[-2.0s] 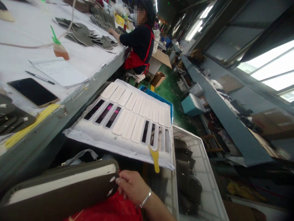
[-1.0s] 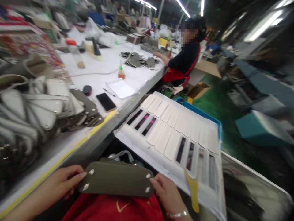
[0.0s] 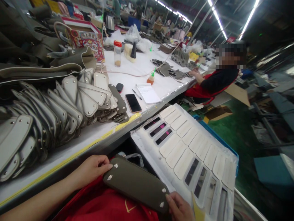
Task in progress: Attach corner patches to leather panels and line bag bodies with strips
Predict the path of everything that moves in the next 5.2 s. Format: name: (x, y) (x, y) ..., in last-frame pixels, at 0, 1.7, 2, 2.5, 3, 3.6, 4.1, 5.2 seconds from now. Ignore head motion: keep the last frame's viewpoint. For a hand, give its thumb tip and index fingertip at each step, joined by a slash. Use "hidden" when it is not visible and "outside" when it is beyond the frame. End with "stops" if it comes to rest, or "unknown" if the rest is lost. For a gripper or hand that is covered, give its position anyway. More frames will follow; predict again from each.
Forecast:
olive oblong leather panel with metal studs: (136, 184) (132, 185) (131, 187) (135, 188) (134, 188) (134, 189) (133, 191) (132, 189)
left hand: (113, 165)/(107, 172) (148, 203)/(158, 182) (158, 212)/(165, 187) (159, 210)/(168, 191) (160, 215)/(163, 212) outside (154, 219)/outside (154, 209)/(159, 206)
right hand: (167, 194)/(168, 206) (168, 201)/(171, 209) (169, 202)/(171, 207) (169, 202)/(172, 208) (169, 202)/(173, 210) (166, 200)/(170, 208) (164, 215)/(168, 186) (170, 210)/(171, 207)

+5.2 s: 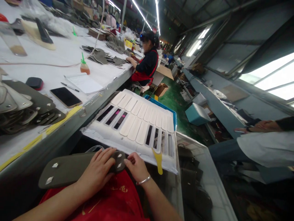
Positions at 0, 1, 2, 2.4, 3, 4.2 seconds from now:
olive oblong leather panel with metal studs: (83, 169) (83, 163) (85, 165) (86, 164) (82, 163) (81, 162)
left hand: (111, 169)/(115, 164) (111, 167)/(116, 150) (115, 168)/(119, 151) (114, 172)/(121, 165) (39, 169)/(37, 175) (44, 163)/(51, 156)
right hand: (124, 161)/(127, 159) (114, 158)/(118, 162) (125, 159)/(128, 164) (123, 158)/(128, 163) (83, 176)/(90, 145) (84, 181)/(78, 160)

